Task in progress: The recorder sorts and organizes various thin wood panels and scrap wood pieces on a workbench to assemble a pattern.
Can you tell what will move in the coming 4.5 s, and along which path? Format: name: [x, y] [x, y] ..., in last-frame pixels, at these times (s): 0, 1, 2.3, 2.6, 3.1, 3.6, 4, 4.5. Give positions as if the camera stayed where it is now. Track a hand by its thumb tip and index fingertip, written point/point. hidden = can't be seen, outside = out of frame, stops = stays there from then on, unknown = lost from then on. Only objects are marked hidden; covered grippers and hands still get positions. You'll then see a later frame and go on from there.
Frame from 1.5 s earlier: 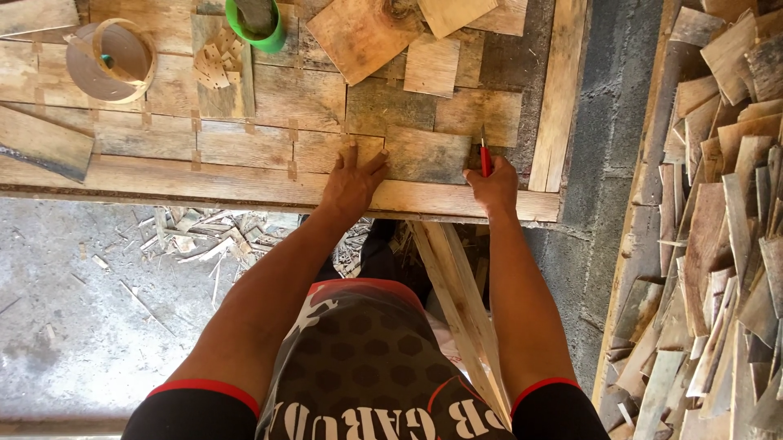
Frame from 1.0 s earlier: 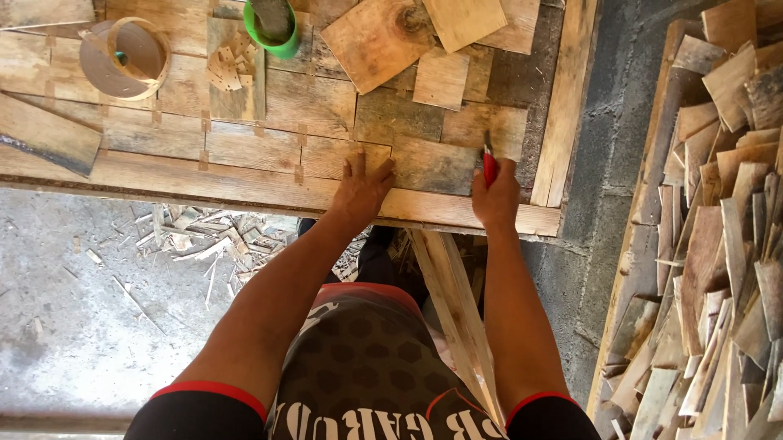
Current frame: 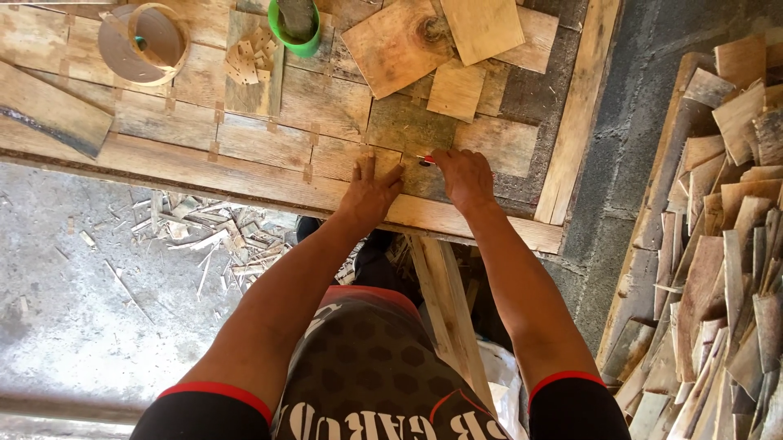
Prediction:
red utility knife: [428, 160] [425, 160] [452, 126] [428, 136] [421, 138] [420, 134] [419, 138] [419, 141]
gray-stained wood veneer panel: [426, 178] [426, 178] [431, 145] [400, 152] stops
left hand: [386, 199]/[401, 180] [384, 200]/[401, 182] [410, 148]/[405, 137] [379, 117]/[372, 96] [378, 122]/[375, 119] [392, 196]/[401, 168] stops
right hand: [451, 171]/[438, 161] [445, 171]/[439, 163] [464, 148]/[463, 123] [429, 156]/[437, 120] [419, 160]/[431, 129] [417, 161]/[428, 130] [421, 164]/[430, 132] [420, 166]/[426, 137]

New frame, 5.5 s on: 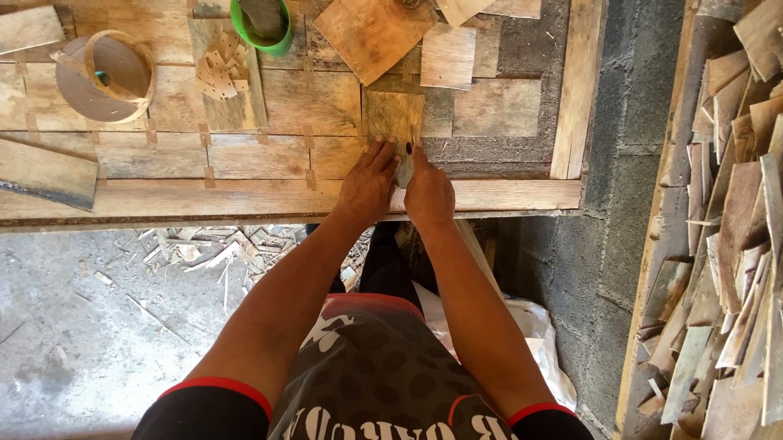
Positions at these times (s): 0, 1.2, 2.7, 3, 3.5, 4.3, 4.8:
red utility knife: [410, 150] [411, 173] [410, 203] [409, 203] [408, 235] [429, 159] [432, 154]
narrow wood veneer strip: hidden hidden [422, 144] [422, 144] [422, 144] [414, 161] [407, 151]
left hand: [395, 187]/[396, 156] [393, 185]/[398, 156] [394, 188]/[400, 159] [395, 187]/[399, 159] [393, 189]/[399, 160] [324, 190]/[323, 173] [310, 224]/[306, 207]
right hand: [415, 178]/[419, 145] [415, 200]/[418, 168] [407, 233]/[416, 198] [408, 232]/[418, 199] [406, 252]/[416, 218] [413, 171]/[431, 166] [414, 172]/[418, 173]

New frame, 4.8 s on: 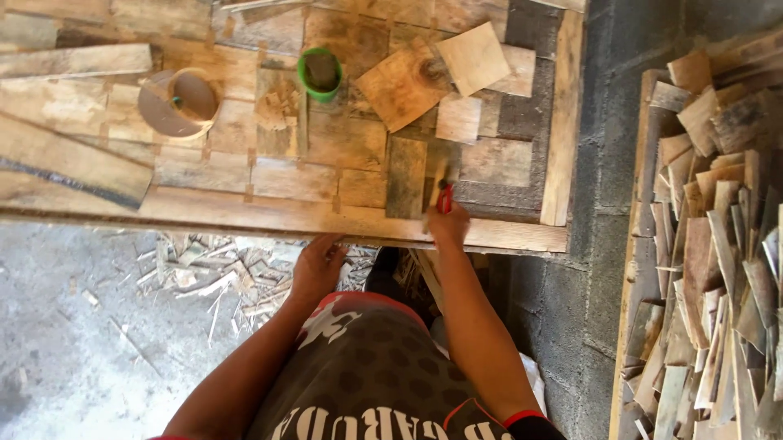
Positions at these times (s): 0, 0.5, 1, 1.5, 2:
red utility knife: [444, 196] [330, 247] [422, 213] [422, 196] [436, 200]
narrow wood veneer strip: [437, 186] [293, 253] [194, 268] hidden hidden
left hand: [342, 248]/[339, 233] [315, 257]/[322, 257] [200, 273]/[204, 270] [222, 255]/[206, 255] [313, 194]/[326, 200]
right hand: [428, 210]/[431, 211] [329, 267]/[336, 258] [406, 224]/[417, 219] [395, 210]/[428, 200] [415, 206]/[423, 207]

